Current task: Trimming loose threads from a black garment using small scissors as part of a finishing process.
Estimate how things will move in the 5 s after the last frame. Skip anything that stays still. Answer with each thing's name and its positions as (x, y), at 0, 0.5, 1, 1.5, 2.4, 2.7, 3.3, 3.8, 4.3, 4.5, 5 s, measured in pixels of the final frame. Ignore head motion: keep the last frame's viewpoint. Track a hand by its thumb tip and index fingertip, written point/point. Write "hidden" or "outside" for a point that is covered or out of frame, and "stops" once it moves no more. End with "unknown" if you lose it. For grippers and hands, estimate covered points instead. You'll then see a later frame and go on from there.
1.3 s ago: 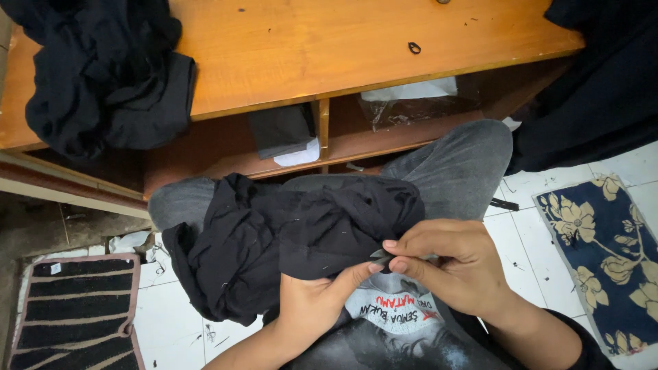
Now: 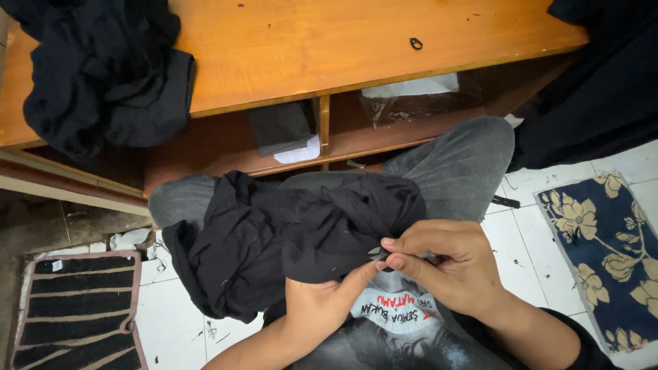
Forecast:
left hand: (381, 257)/(379, 245) (365, 259)/(368, 262) (373, 259)/(376, 254) (377, 259)/(382, 248) (370, 251)/(370, 242) (373, 253)/(371, 240) (372, 253)/(375, 248) stops
right hand: (389, 260)/(384, 252) (395, 254)/(398, 254) (393, 258)/(392, 249) (393, 258)/(389, 247) (392, 254)/(392, 247) (388, 255)/(389, 250) (388, 257)/(388, 251) (387, 258)/(382, 251) stops

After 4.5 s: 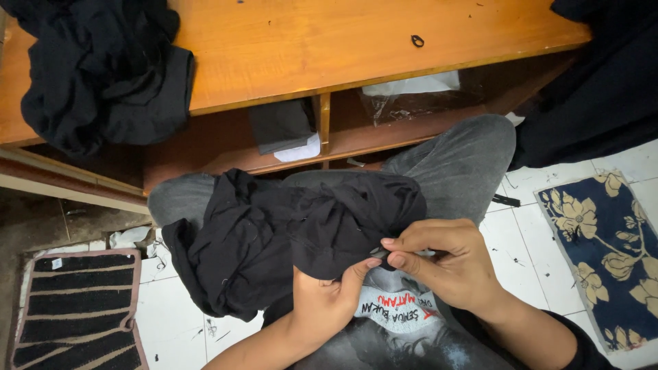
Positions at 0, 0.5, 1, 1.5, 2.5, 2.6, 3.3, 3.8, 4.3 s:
left hand: (374, 253)/(377, 252) (373, 254)/(375, 250) (376, 253)/(379, 254) (372, 251)/(379, 249) (375, 251)/(386, 246) (380, 255)/(384, 245) (376, 258)/(376, 240) (379, 263)/(372, 266) (379, 261)/(342, 293)
right hand: (390, 259)/(385, 248) (383, 260)/(382, 248) (386, 258)/(384, 248) (386, 258)/(385, 249) (385, 261)/(384, 251) (388, 261)/(386, 251) (393, 256)/(396, 248) (391, 261)/(393, 253) (391, 258)/(398, 259)

